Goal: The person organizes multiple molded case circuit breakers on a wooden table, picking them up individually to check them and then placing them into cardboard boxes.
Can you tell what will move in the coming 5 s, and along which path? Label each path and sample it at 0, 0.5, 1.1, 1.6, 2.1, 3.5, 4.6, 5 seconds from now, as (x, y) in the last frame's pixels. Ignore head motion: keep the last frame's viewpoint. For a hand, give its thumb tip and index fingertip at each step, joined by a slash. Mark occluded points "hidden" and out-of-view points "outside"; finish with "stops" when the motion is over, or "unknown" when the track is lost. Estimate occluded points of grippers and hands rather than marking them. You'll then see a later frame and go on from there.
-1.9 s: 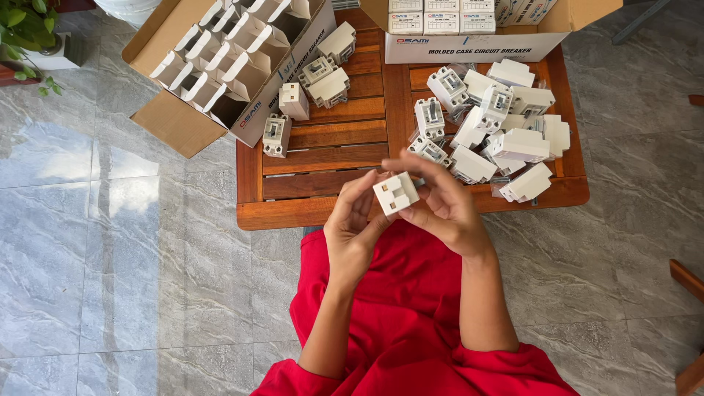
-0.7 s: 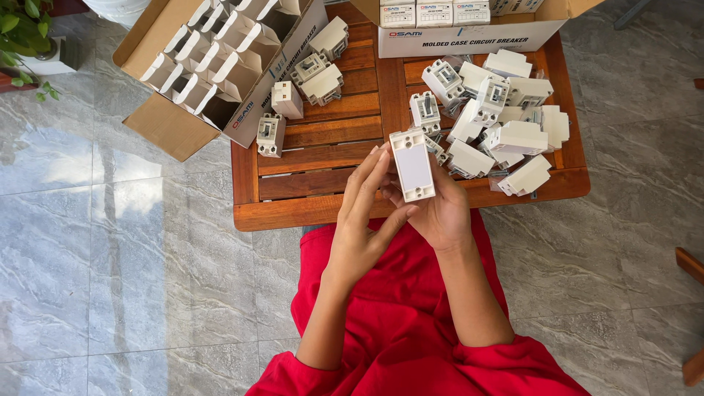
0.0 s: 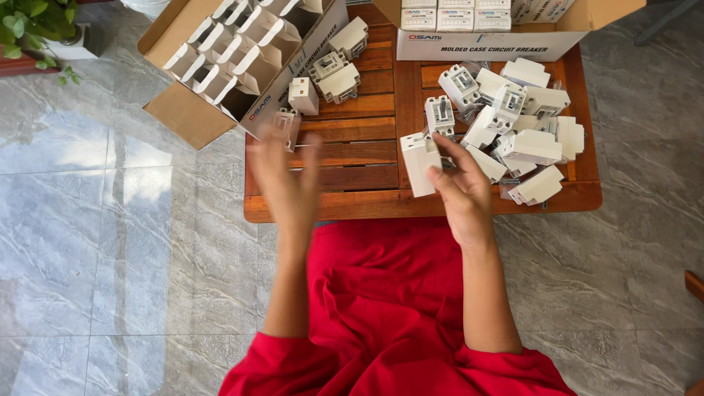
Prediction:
white circuit breaker: (421, 164) (433, 161) (437, 163) (397, 177) (385, 181) (387, 187) stops
small white product box: (235, 102) (238, 99) (217, 74) (383, 198) (389, 193) (392, 182) stops
left hand: (316, 141)/(297, 122) (226, 88)/(222, 95) (208, 82)/(202, 76) (375, 185)/(395, 161) (376, 188)/(403, 161) (386, 188)/(386, 156) stops
right hand: (432, 174)/(435, 137) (445, 168)/(449, 133) (449, 169)/(456, 132) (402, 191)/(408, 154) (388, 196)/(392, 167) (444, 167)/(443, 157) (449, 149)/(460, 151) (451, 146)/(455, 143)

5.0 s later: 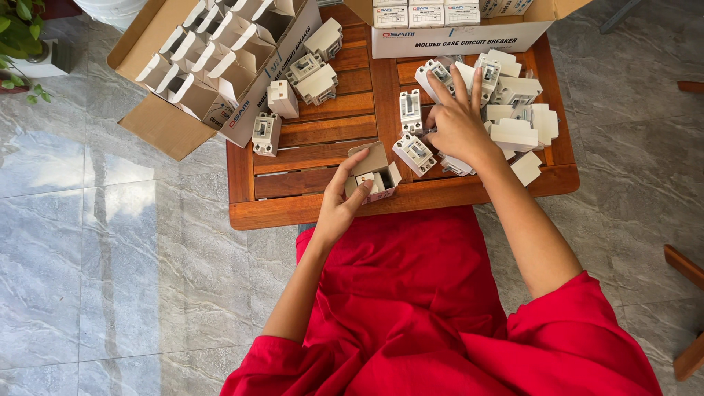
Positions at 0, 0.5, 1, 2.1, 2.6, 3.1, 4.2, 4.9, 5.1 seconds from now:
small clear bag of screws: hidden (421, 115) (387, 168) hidden hidden hidden hidden hidden hidden
white circuit breaker: (410, 110) (386, 113) stops
left hand: (370, 181)/(367, 153) (368, 184)/(364, 152) (369, 184)/(363, 151) (364, 195)/(356, 183) (366, 189)/(362, 185) (367, 192)/(365, 183) (361, 186)/(363, 183) (356, 184)/(370, 178) (355, 185)/(371, 176)
right hand: (429, 139)/(432, 136) (429, 119)/(424, 107) (392, 167)/(377, 158) (393, 186)/(393, 160) (380, 172)/(395, 159) (377, 185)/(371, 181) (376, 182)/(373, 179) (379, 186)/(379, 182) (379, 188)/(380, 184)

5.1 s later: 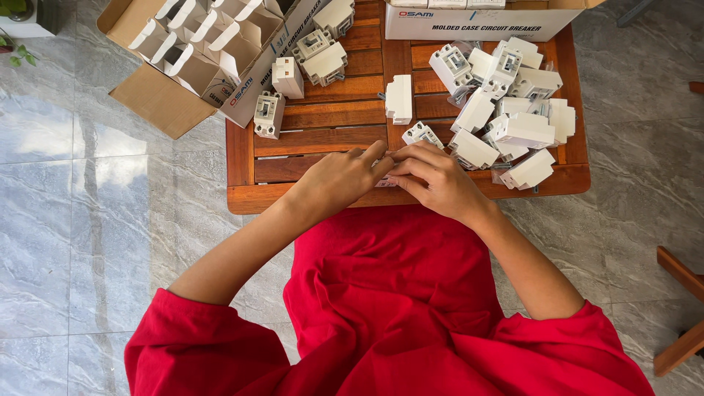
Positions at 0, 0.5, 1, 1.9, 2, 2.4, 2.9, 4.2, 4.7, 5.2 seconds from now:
small white product box: (386, 176) (382, 168) (381, 166) outside outside outside outside stops
white circuit breaker: (268, 114) (268, 114) (268, 114) (268, 114) (268, 114) (268, 114) (273, 106) (398, 168) (411, 171) (399, 167)
left hand: (363, 172)/(380, 164) (369, 178)/(376, 170) (376, 184)/(383, 167) (441, 46)/outside (439, 51)/(432, 4) (431, 57)/(431, 13) (294, 125)/(272, 107) (401, 198)/(377, 172) (416, 202)/(395, 174) (406, 200)/(375, 167)
right hand: (389, 178)/(391, 173) (391, 173)/(388, 172) (389, 182)/(384, 175) outside outside outside (395, 113)/(390, 106) (379, 198)/(392, 139) (413, 172)/(408, 151) (400, 191)/(396, 175)

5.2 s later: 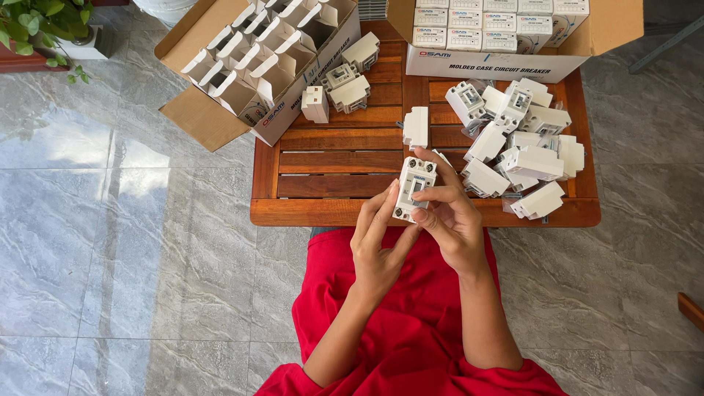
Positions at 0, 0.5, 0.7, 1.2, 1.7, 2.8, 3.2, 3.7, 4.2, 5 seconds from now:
white circuit breaker: (415, 190) (425, 201) (430, 202) (423, 199) (417, 198) (424, 193) (421, 191) (404, 187) (413, 189) (410, 192)
left hand: (421, 220)/(394, 187) (409, 222)/(419, 201) (423, 228)/(413, 192) (417, 223)/(412, 199) (421, 225)/(400, 191) (427, 224)/(405, 185) (423, 224)/(399, 183) (408, 219)/(386, 183) (416, 221)/(391, 184) (388, 203)/(398, 205)
right hand: (416, 211)/(413, 196) (424, 228)/(432, 157) (433, 225)/(437, 153) (438, 201)/(439, 156) (438, 194)/(432, 161) (430, 196)/(435, 158) (444, 192)/(437, 156) (428, 199)/(428, 160) (436, 191)/(429, 161) (435, 190)/(419, 179)

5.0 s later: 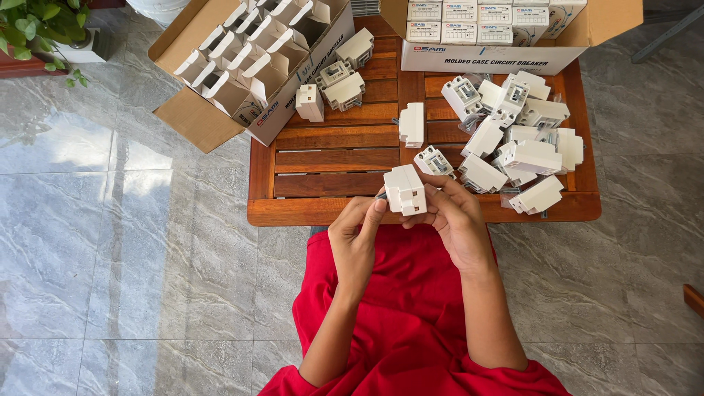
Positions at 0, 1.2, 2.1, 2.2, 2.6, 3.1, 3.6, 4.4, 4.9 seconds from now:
white circuit breaker: (404, 190) (416, 202) (446, 189) (445, 187) (443, 189) (447, 188) (405, 196) (398, 198) (398, 200)
small white product box: (230, 97) (230, 97) (230, 97) (230, 97) (231, 99) (268, 76) (383, 184) (400, 194) (401, 196)
left hand: (381, 202)/(392, 204) (407, 216)/(396, 184) (314, 121)/(323, 121) (293, 97)/(288, 101) (291, 91)/(261, 96) (251, 87)/(252, 79) (397, 202)/(381, 184) (409, 217)/(388, 186) (409, 214)/(382, 184)
right hand: (429, 188)/(413, 177) (410, 216)/(420, 186) (442, 188)/(454, 158) (439, 188)/(452, 159) (440, 189)/(450, 162) (447, 192)/(455, 160) (408, 213)/(422, 174) (390, 212)/(399, 182) (426, 189)/(421, 183)

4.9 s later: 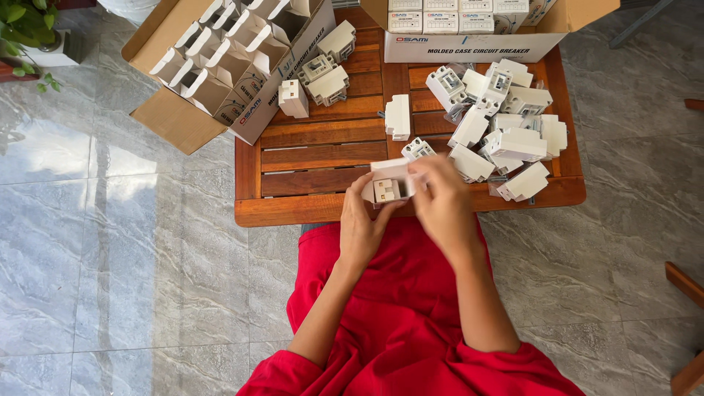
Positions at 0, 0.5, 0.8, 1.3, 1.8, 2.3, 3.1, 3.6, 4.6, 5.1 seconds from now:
small white product box: (389, 185) (384, 182) (385, 182) (381, 180) (384, 184) (382, 189) (385, 183) (522, 44) (505, 15) (498, 15)
small clear bag of screws: hidden (455, 94) (402, 173) hidden hidden hidden hidden hidden hidden hidden
left hand: (399, 204)/(370, 174) (396, 201)/(367, 173) (396, 200)/(367, 172) (392, 202)/(368, 173) (392, 199)/(383, 184) (387, 199)/(377, 187) (378, 201)/(381, 195) (435, 109)/(425, 65) (441, 77)/(429, 29) (288, 124)/(290, 81)
right hand: (414, 177)/(409, 172) (456, 100)/(464, 101) (411, 168)/(406, 167) (402, 187)/(392, 178) (409, 182)/(412, 158) (389, 192)/(384, 180) (387, 206)/(383, 190) (517, 67)/(532, 24) (501, 30)/(513, 8) (434, 110)/(434, 76)

